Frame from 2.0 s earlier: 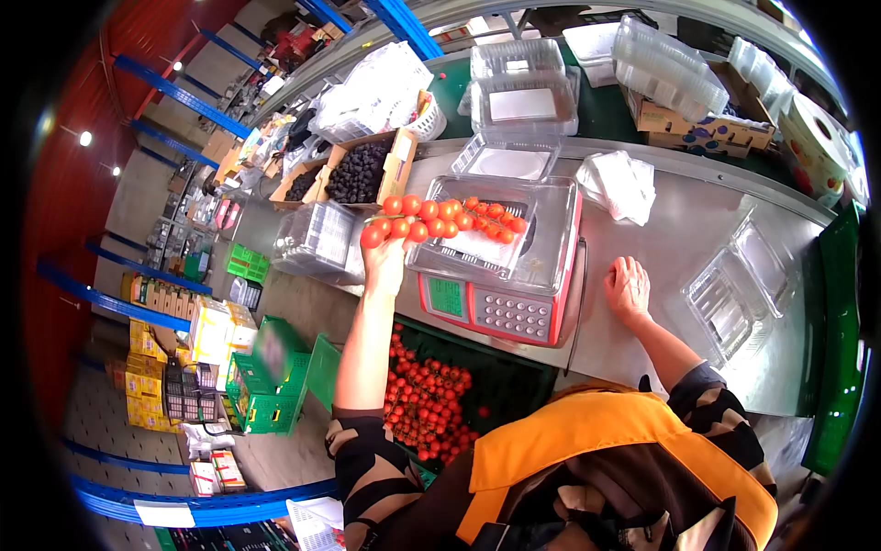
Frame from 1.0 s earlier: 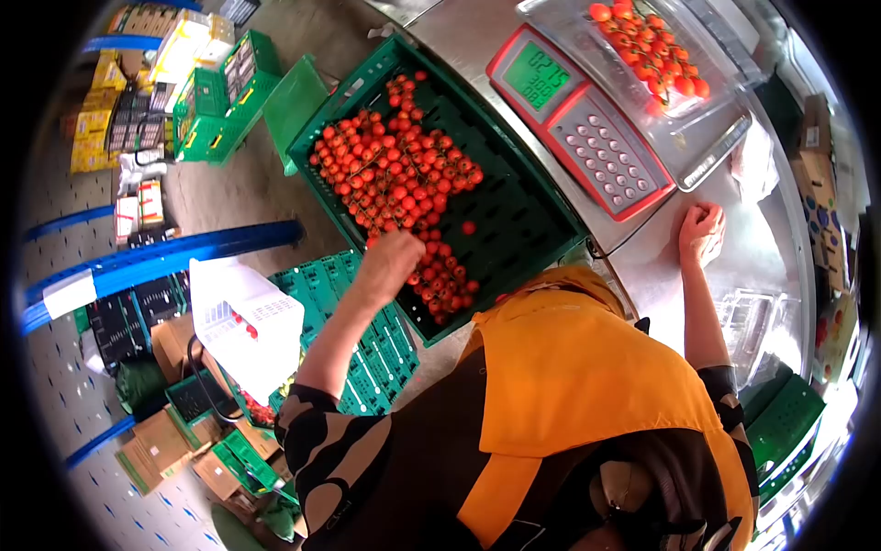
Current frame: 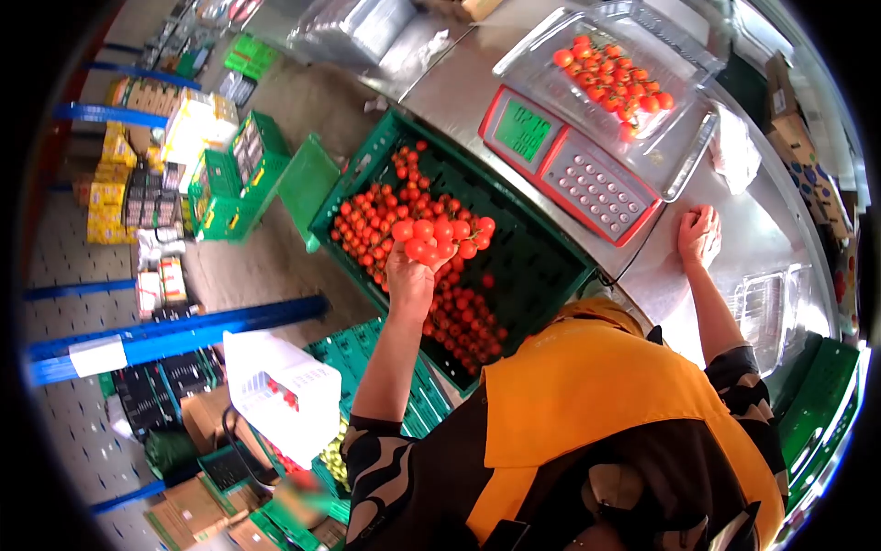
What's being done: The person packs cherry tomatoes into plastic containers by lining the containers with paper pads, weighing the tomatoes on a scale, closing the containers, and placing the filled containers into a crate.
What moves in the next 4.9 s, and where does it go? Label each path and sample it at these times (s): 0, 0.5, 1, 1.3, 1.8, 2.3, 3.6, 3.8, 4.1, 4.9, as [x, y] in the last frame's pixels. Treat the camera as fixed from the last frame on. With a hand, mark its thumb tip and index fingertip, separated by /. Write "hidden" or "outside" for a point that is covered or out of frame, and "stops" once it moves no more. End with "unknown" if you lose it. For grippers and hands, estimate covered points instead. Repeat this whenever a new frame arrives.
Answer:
cherry tomato truss: [442, 237] [583, 39] [626, 66] hidden hidden hidden hidden hidden hidden hidden
cherry tomato truss: hidden hidden hidden hidden [482, 334] [491, 275] hidden hidden hidden hidden
left hand: [430, 245]/[423, 229] [565, 33]/[558, 12] [605, 52]/[621, 42] [446, 196]/[447, 186] [489, 329]/[490, 326] [471, 269]/[483, 266] [507, 106]/[513, 93] [430, 261]/[429, 257] [450, 347]/[453, 344] [461, 349]/[472, 343]

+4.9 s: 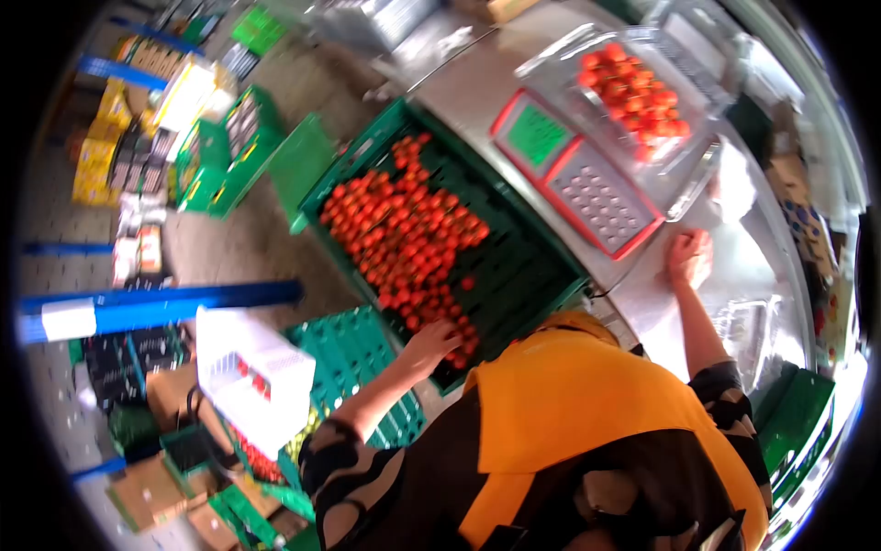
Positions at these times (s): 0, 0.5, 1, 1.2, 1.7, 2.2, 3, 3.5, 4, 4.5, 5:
cherry tomato truss: [452, 339] [446, 155] [568, 37] [625, 110] [616, 106] stops
left hand: [445, 347]/[456, 342] [425, 141]/[419, 116] [589, 15]/outside [646, 96]/[660, 93] [593, 208]/[606, 206] [573, 295]/[580, 284] [579, 291]/[587, 278] [579, 285]/[586, 267] [573, 271]/[580, 253] [510, 235]/[512, 217] [483, 285]/[489, 274]
right hand: [686, 235]/[689, 234] [688, 237]/[691, 237] [689, 241]/[694, 240] [690, 244]/[694, 241] [616, 451]/[621, 452] [586, 429]/[591, 428] [593, 445]/[596, 440] [657, 386]/[654, 385] [663, 314]/[667, 319] [664, 304]/[666, 307] [672, 241]/[676, 239]

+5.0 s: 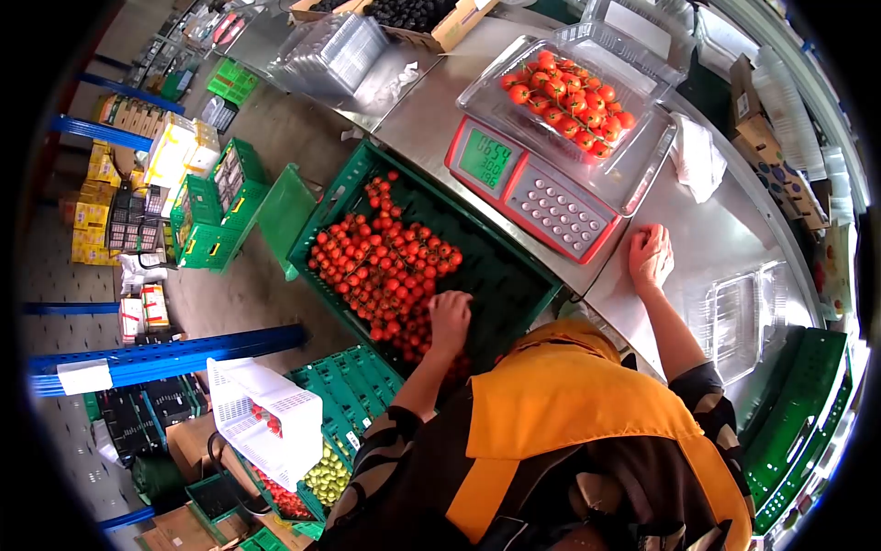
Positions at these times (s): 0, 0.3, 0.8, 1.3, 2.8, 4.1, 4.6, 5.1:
cherry tomato truss: hidden hidden [432, 254] [434, 241] [620, 56] hidden hidden hidden
left hand: [465, 308]/[468, 297] [427, 260]/[429, 248] [430, 252]/[439, 243] [428, 249]/[430, 236] [597, 49]/[616, 46] [377, 323]/[374, 319] [398, 344]/[397, 335] [387, 341]/[390, 334]

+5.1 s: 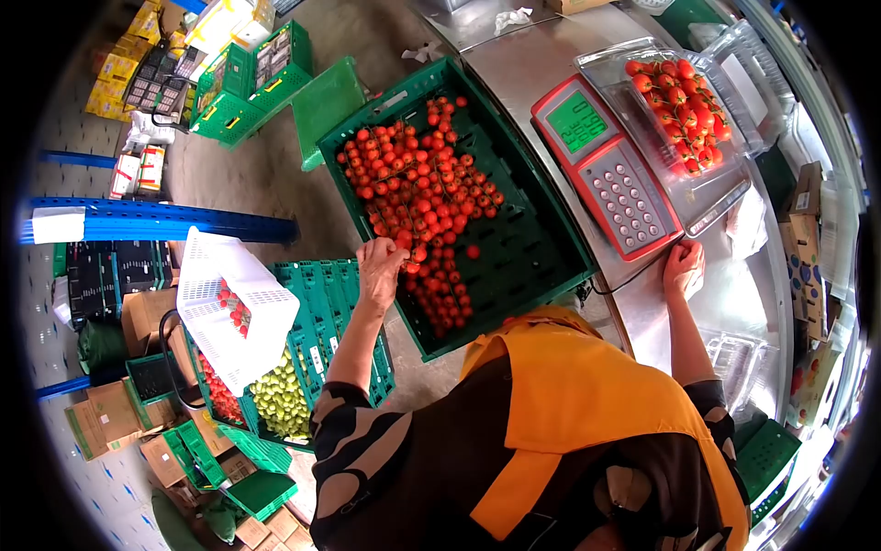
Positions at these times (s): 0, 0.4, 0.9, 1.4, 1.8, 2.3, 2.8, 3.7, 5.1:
cherry tomato truss: [416, 253] [399, 242] [410, 185] [525, 239] [510, 256] stops
cherry tomato truss: hidden hidden hidden hidden [429, 213] [441, 222] [445, 167] [708, 117] [689, 110]
left hand: [399, 262]/[407, 256] [370, 240]/[364, 227] [380, 180]/[376, 167] [526, 233]/[526, 227] [426, 201]/[415, 198] [434, 203]/[421, 208] [423, 157]/[429, 144] [732, 141]/[740, 139] [488, 180]/[493, 177]
right hand: [681, 245]/[684, 245] [681, 245]/[684, 245] [682, 248]/[686, 247] [682, 245]/[684, 249] [682, 246]/[685, 247] [682, 246]/[685, 249] [684, 248]/[686, 247] [685, 252]/[690, 251] [780, 186]/[782, 184]

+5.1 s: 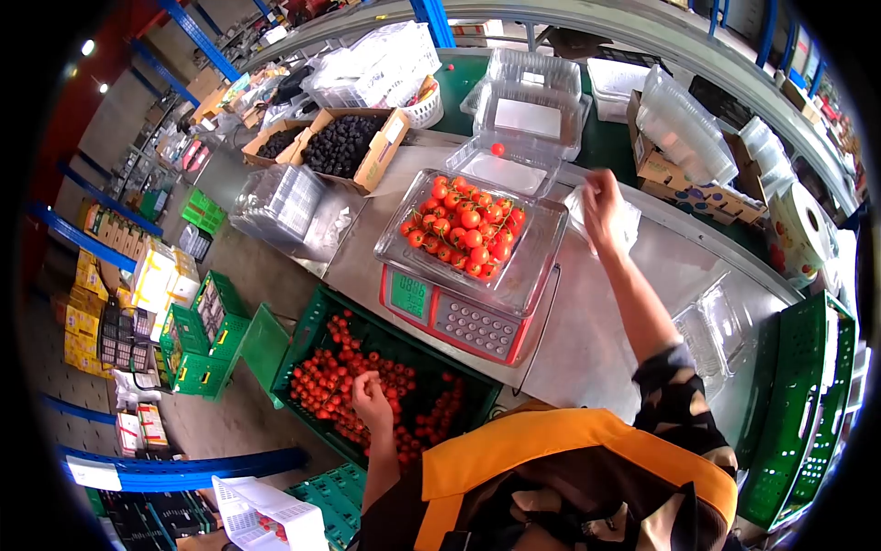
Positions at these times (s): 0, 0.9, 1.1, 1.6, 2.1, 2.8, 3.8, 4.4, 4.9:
clear plastic clamshell container with label: [475, 207] [475, 207] [475, 207] [475, 207] [481, 201] [473, 212] [463, 223] [467, 224] [504, 279]
single cherry tomato: [497, 149] [471, 128] [406, 249] hidden hidden hidden hidden hidden hidden
left hand: [371, 378]/[374, 374] [429, 413]/[432, 407] [455, 411]/[459, 407] [467, 412]/[471, 408] [440, 357]/[441, 351] [412, 263]/[401, 262] [379, 314]/[391, 312] [404, 248]/[409, 249] [495, 333]/[479, 342]
right hand: [585, 184]/[588, 179] [462, 136]/[475, 124] [415, 250]/[422, 232] [603, 217]/[601, 220] [555, 146]/[552, 162] [527, 158]/[531, 168] [540, 115]/[508, 140] [512, 253]/[510, 264] [537, 267]/[492, 261]

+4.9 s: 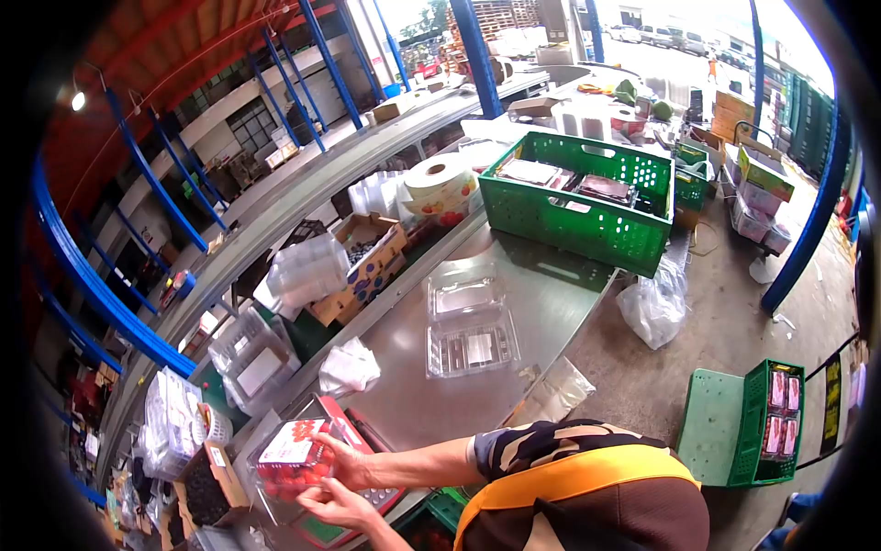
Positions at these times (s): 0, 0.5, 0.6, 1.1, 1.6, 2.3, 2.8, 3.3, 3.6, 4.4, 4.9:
clear plastic clamshell container with label: [295, 456] [501, 225] [548, 165] [569, 129] [548, 153] stops
empty clear plastic clamshell container: [468, 320] [468, 320] [468, 320] [468, 320] [468, 320] [460, 324] [450, 336] [454, 339] [456, 331] [301, 452] [307, 464]
left hand: [319, 479]/[324, 492] [527, 397]/[526, 390] [545, 373]/[548, 365] [566, 319]/[556, 312] [553, 344]/[545, 340] [554, 352]/[550, 352] [496, 397]/[482, 381] [496, 384]/[476, 365] [489, 371]/[476, 366] [445, 450]/[429, 439] [435, 447]/[429, 443]
right hand: [310, 435]/[297, 458] [517, 220]/[493, 241] [551, 168]/[533, 184] [570, 129]/[565, 130] [550, 148]/[548, 150] [478, 371]/[479, 363] [494, 378]/[494, 377] [486, 366]/[489, 367] [476, 299]/[478, 305] [317, 509]/[307, 506] [354, 374]/[353, 363]

